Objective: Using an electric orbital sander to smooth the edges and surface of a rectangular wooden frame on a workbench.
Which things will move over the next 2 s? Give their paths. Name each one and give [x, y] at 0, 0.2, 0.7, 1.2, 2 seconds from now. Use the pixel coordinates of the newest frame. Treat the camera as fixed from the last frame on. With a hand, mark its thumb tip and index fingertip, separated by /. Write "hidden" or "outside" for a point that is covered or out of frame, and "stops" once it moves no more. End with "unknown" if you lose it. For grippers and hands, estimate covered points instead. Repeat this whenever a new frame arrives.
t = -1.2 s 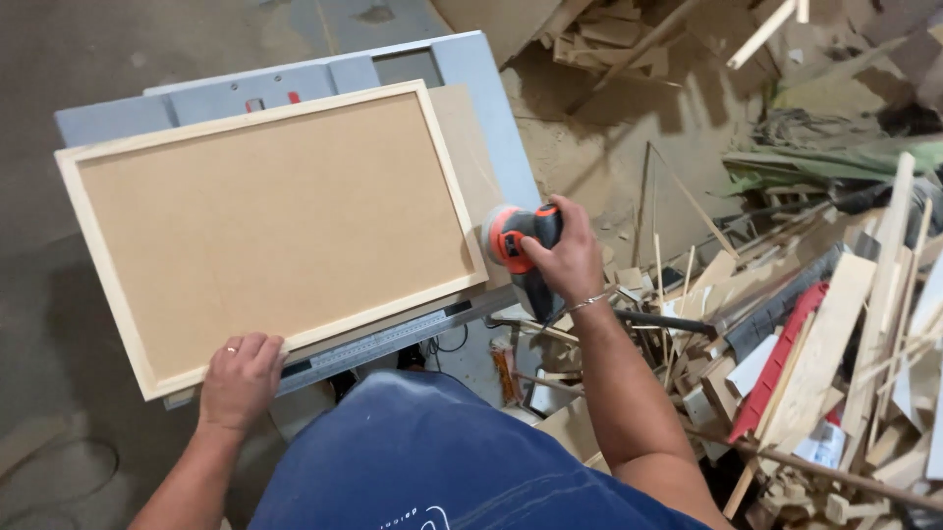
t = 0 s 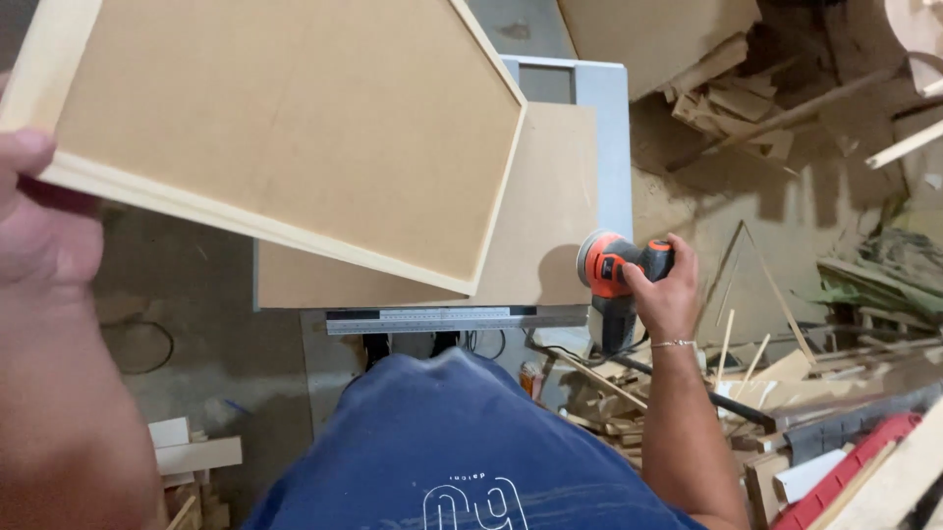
rectangular wooden frame with backing panel: [302, 118] [305, 77] [387, 53] outside [461, 178]
orange and black orbital sander: [619, 274] [608, 269] [597, 283] [607, 281] [640, 331]
left hand: [51, 143]/[61, 63] [48, 85]/outside [370, 234]/[366, 232] [273, 160]/[245, 136] [509, 277]/[503, 269]
right hand: [631, 269]/[667, 240] [620, 267]/[656, 236] [607, 275]/[643, 241] [608, 273]/[651, 240] [645, 325]/[692, 301]

